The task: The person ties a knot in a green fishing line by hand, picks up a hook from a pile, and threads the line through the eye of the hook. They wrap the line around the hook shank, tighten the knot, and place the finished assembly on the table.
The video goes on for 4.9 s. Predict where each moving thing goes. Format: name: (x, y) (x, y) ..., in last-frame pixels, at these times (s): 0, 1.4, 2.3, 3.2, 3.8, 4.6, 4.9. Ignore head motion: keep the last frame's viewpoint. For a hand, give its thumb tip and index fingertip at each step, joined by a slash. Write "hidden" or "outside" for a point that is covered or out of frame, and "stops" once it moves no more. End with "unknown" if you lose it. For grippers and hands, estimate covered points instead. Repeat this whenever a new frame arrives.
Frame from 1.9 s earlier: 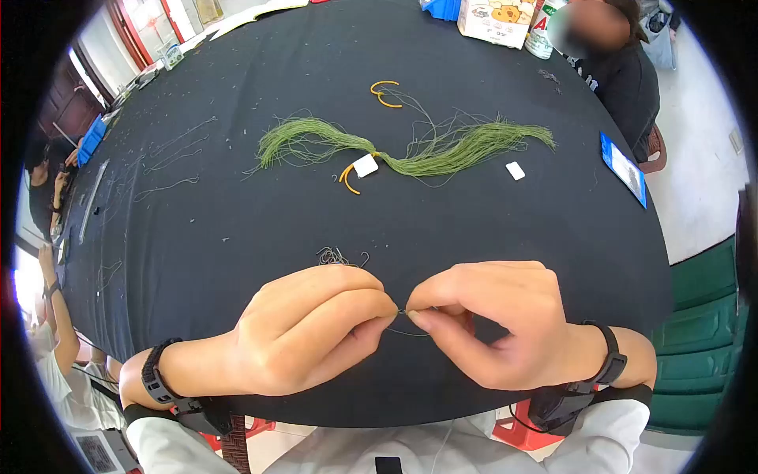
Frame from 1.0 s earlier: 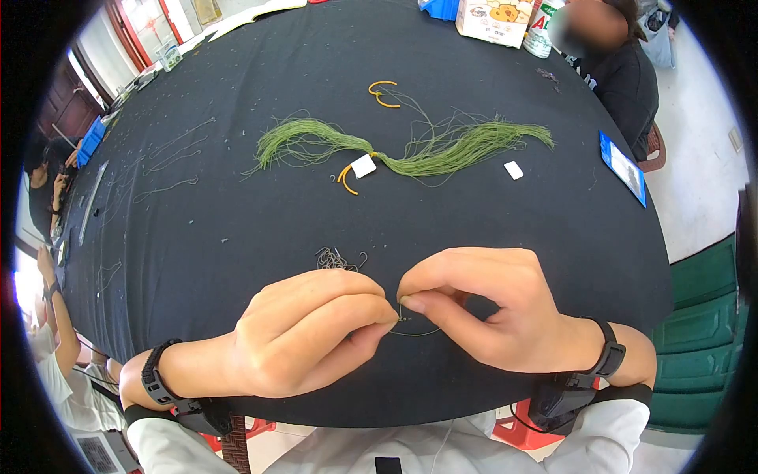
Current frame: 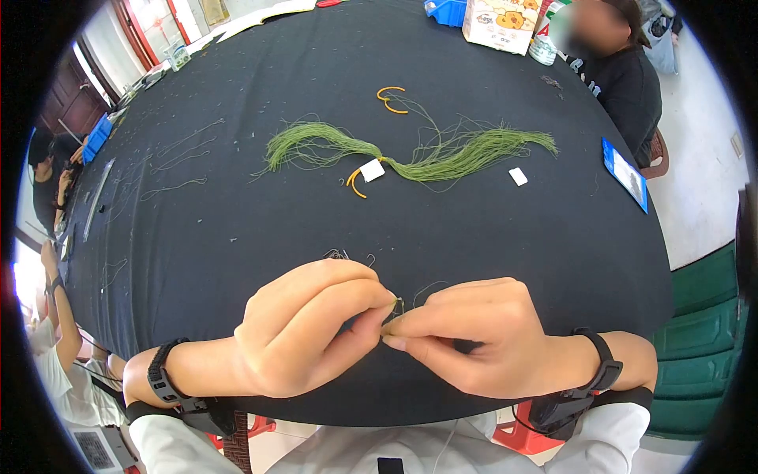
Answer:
green fishing line strand: (399, 310) (395, 318) (398, 300) (414, 315) (411, 312) (396, 313) (412, 316)
small metal fishing hook: (400, 303) (403, 316) (395, 288) (417, 327) (414, 313) (402, 294) (412, 313)
left hand: (373, 307)/(374, 293) (376, 317)/(382, 300) (366, 293)/(370, 279) (391, 331)/(395, 318) (373, 314)/(390, 304) (373, 303)/(378, 284) (380, 318)/(389, 309)
right hand: (414, 341)/(399, 336) (398, 330)/(375, 323) (397, 347)/(384, 333) (428, 295)/(425, 287) (417, 300)/(412, 301) (399, 359)/(409, 350) (443, 322)/(436, 308)

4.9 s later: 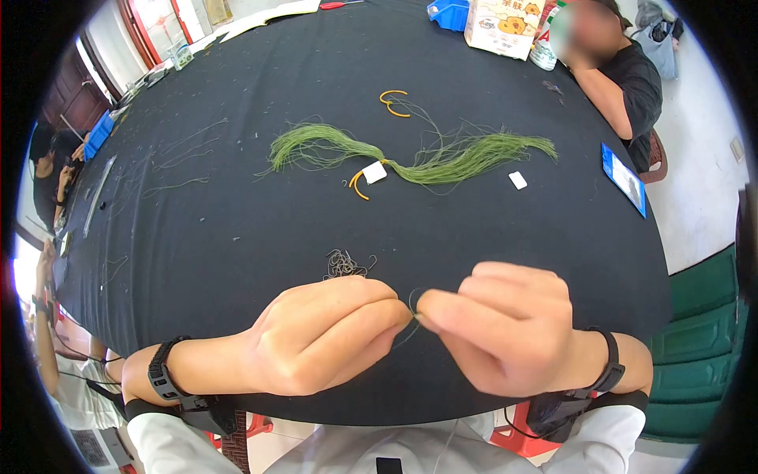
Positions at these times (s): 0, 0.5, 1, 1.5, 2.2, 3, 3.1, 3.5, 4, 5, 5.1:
green fishing line strand: (415, 318) (410, 321) (408, 324) (416, 317) (419, 317) (403, 311) (400, 308) (399, 307) (399, 312) (416, 326) (415, 326)
small metal fishing hook: (415, 314) (415, 321) (414, 304) (420, 331) (416, 311) (411, 313) (408, 309) (404, 305) (404, 304) (418, 336) (418, 336)
left hand: (383, 318)/(393, 311) (384, 322)/(392, 314) (381, 315)/(392, 298) (389, 330)/(397, 320) (376, 313)/(397, 303) (379, 307)/(386, 296) (374, 302)/(380, 295) (374, 299)/(377, 291) (374, 297)/(380, 285) (384, 329)/(392, 322) (383, 326)/(390, 322)
right hand: (445, 324)/(438, 309) (409, 325)/(395, 326) (422, 361)/(425, 353) (439, 305)/(427, 290) (421, 299)/(409, 297) (402, 334)/(384, 326) (405, 337)/(387, 329) (407, 339)/(397, 329) (411, 351)/(410, 344) (442, 298)/(430, 293) (440, 300)/(428, 295)

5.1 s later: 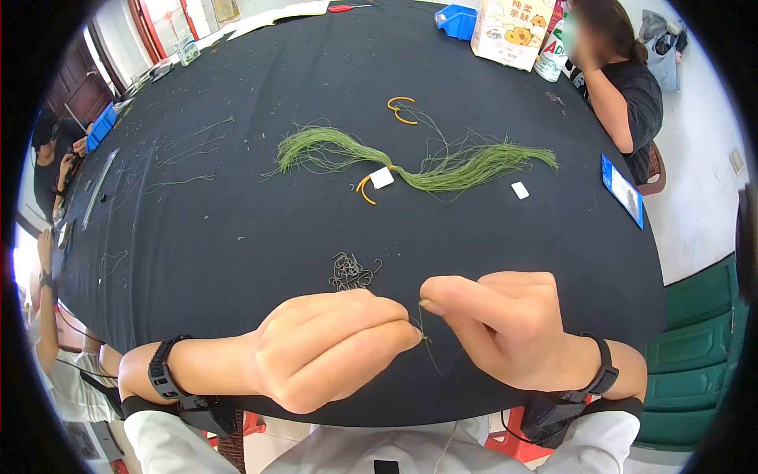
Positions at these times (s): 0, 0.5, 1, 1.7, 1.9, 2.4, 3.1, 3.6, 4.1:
green fishing line strand: (423, 329) (412, 322) (410, 318) (411, 323) (411, 323) (417, 333) (430, 328) (431, 328) (424, 328)
small metal fishing hook: (425, 339) (419, 323) (416, 313) (419, 318) (419, 317) (423, 328) (434, 335) (434, 338) (430, 333)
left hand: (390, 329)/(400, 325) (386, 322)/(399, 310) (383, 309)/(395, 303) (388, 316)/(397, 299) (388, 314)/(397, 297) (384, 329)/(400, 311) (391, 345)/(404, 327) (396, 338)/(406, 332) (397, 340)/(410, 330)
right hand: (446, 304)/(435, 299) (419, 336)/(409, 325) (413, 358)/(408, 345) (422, 360)/(428, 359) (419, 361)/(425, 358) (427, 370)/(425, 361) (454, 317)/(444, 298) (453, 305)/(447, 299) (434, 310)/(437, 304)

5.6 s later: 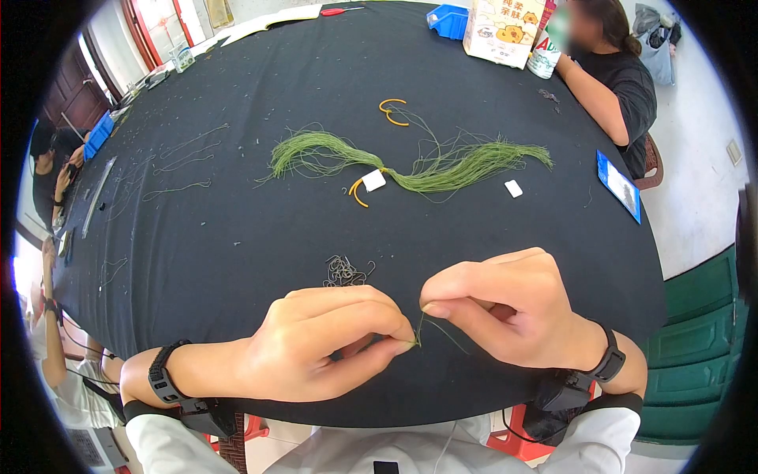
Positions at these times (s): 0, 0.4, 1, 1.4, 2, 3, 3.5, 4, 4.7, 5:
green fishing line strand: (423, 321) (423, 320) (423, 327) (425, 328) (416, 335) (412, 328) (411, 329) (407, 332) stops
small metal fishing hook: (418, 339) (419, 342) (420, 347) (419, 347) (417, 343) (412, 322) (410, 317) (412, 320) (409, 315) (408, 312)
left hand: (389, 345)/(406, 336) (392, 345)/(406, 336) (391, 347)/(406, 342) (386, 348)/(400, 343) (389, 340)/(400, 340) (387, 324)/(397, 318) (389, 318)/(401, 315) (394, 319)/(402, 317) (392, 314)/(397, 312) (391, 310)/(396, 309)
right hand: (437, 304)/(433, 303) (436, 307)/(438, 300) (434, 305)/(434, 303) (421, 310)/(425, 311) (421, 309)/(409, 307) (429, 320)/(425, 304) (430, 314)/(425, 306) (428, 328)/(423, 315) (426, 321)/(424, 312) (429, 317)/(429, 308)

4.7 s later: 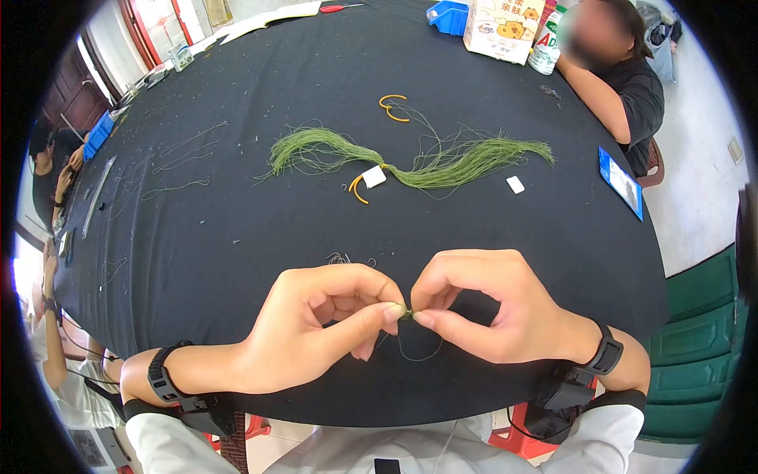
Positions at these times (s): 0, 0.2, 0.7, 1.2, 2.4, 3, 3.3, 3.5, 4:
small metal fishing hook: (410, 313) (409, 310) (406, 307) (408, 305) (410, 311) (412, 324) (413, 331) stops
left hand: (393, 312)/(398, 310) (391, 308)/(397, 306) (390, 304)/(398, 303) (391, 304)/(397, 303) (393, 312)/(398, 308) (389, 320)/(399, 314) (390, 322)/(402, 319) (390, 324)/(402, 320) (392, 327)/(403, 325)
right hand: (428, 319)/(426, 310) (430, 315)/(430, 306) (424, 312)/(424, 303) (428, 313)/(428, 303) (427, 320)/(421, 309) (428, 324)/(424, 314) (430, 334)/(424, 319) stops

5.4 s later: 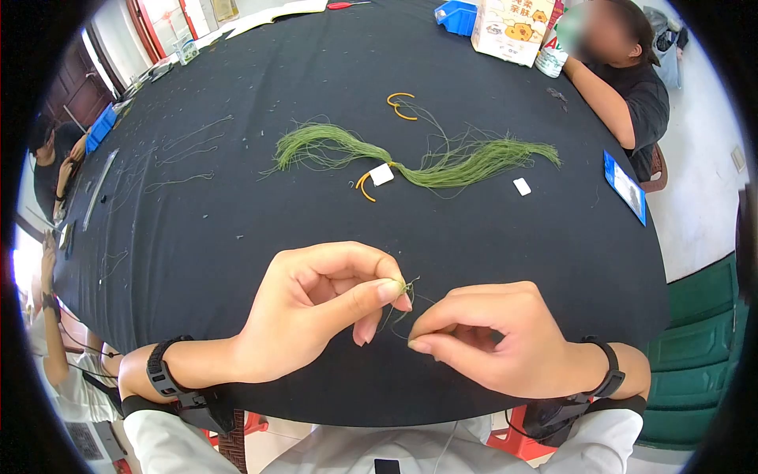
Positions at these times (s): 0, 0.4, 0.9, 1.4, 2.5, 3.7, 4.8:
green fishing line strand: (409, 306) (426, 294) (425, 289) (426, 299) (425, 325) (424, 329) (422, 315)
small metal fishing hook: (410, 286) (411, 287) (415, 298) (418, 301) (423, 319) (422, 325) (417, 314)
left hand: (389, 286)/(399, 285) (393, 290)/(400, 288) (395, 297)/(405, 298) (399, 299)/(405, 301) (405, 317)/(412, 319) (401, 326)/(413, 321) (391, 317)/(404, 311)
right hand: (425, 348)/(422, 333) (469, 291)/(468, 294) (458, 274)/(452, 264) (445, 301)/(437, 273) (426, 310)/(417, 309) (431, 300)/(422, 298) (457, 295)/(450, 296)

